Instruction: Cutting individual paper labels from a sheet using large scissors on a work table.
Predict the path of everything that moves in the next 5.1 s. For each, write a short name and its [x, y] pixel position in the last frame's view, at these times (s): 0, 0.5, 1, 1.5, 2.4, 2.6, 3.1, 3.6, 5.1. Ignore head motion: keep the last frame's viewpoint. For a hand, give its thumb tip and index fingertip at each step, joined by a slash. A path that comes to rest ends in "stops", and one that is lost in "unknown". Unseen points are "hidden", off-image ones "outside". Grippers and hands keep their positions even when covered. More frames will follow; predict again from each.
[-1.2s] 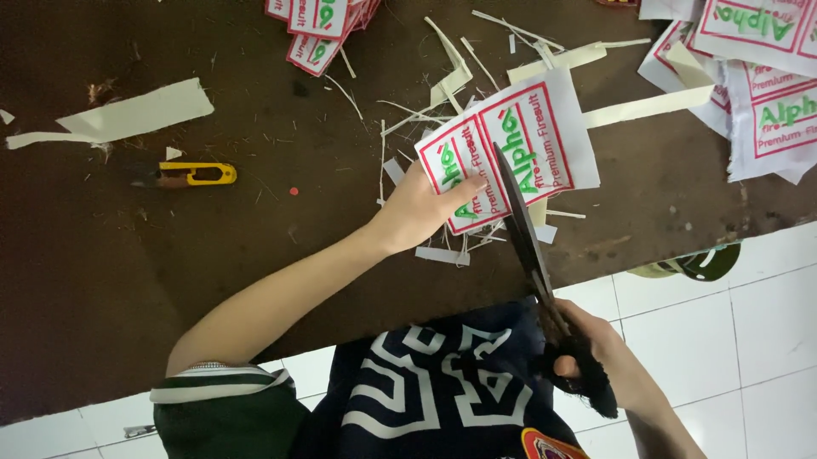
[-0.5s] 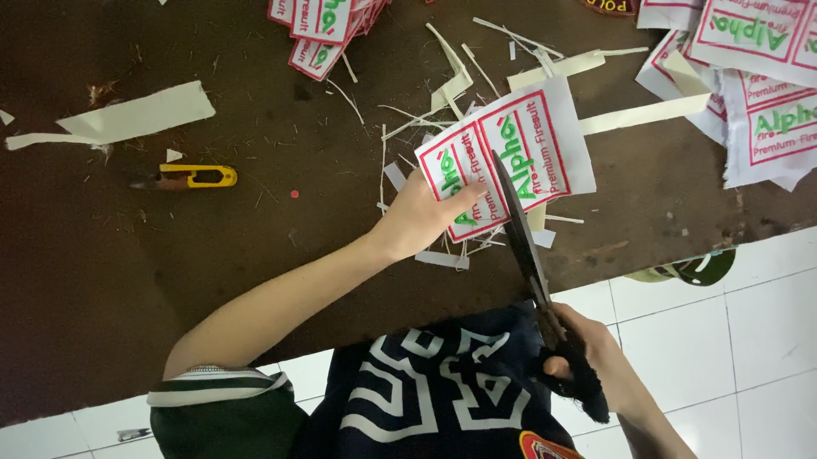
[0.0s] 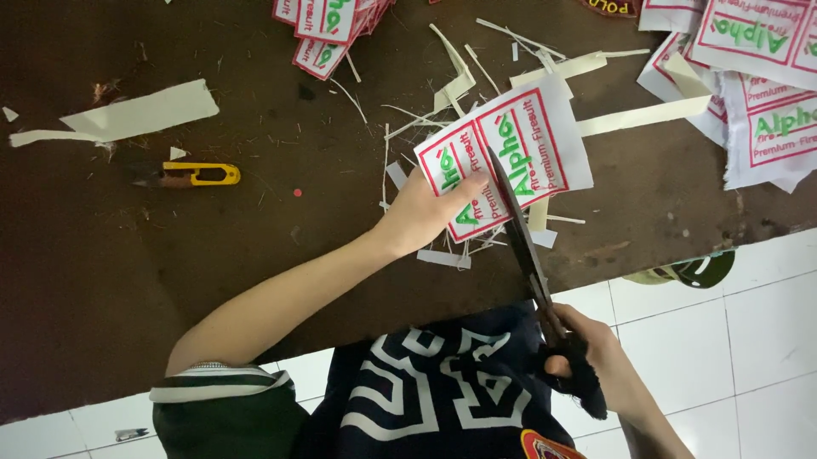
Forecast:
red-bordered Alpha label: [461, 182] [480, 200] [478, 202] [491, 222] [496, 234] [496, 234] [495, 237] [499, 242] [499, 251]
Alpha label with wide white margin: [534, 143] [550, 167] [546, 166] [562, 195] [568, 206] [568, 207] [565, 207] [568, 212] [563, 206]
left hand: [484, 177]/[491, 166] [500, 197]/[507, 188] [491, 183]/[499, 175] [500, 188]/[504, 194] [504, 200]/[516, 201] [503, 200]/[510, 189] [503, 203]/[513, 203] [505, 208]/[518, 205] [504, 225]/[505, 220]
right hand: [550, 360]/[529, 323] [558, 364]/[529, 322] [540, 357]/[526, 324] [560, 366]/[530, 315] [566, 368]/[530, 311] [561, 366]/[529, 320] [561, 368]/[528, 314] [553, 361]/[528, 316] [565, 361]/[522, 312]

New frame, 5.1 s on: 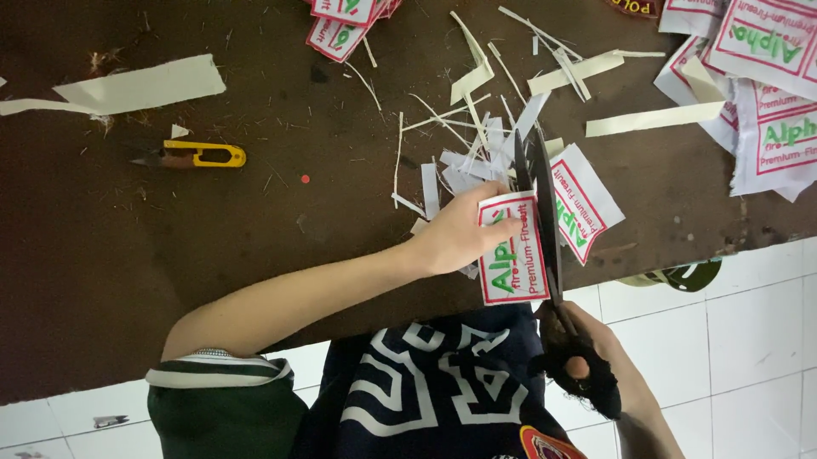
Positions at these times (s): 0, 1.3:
red-bordered Alpha label: [512, 247] [454, 204]
left hand: [519, 222]/[519, 217] [482, 190]/[477, 197]

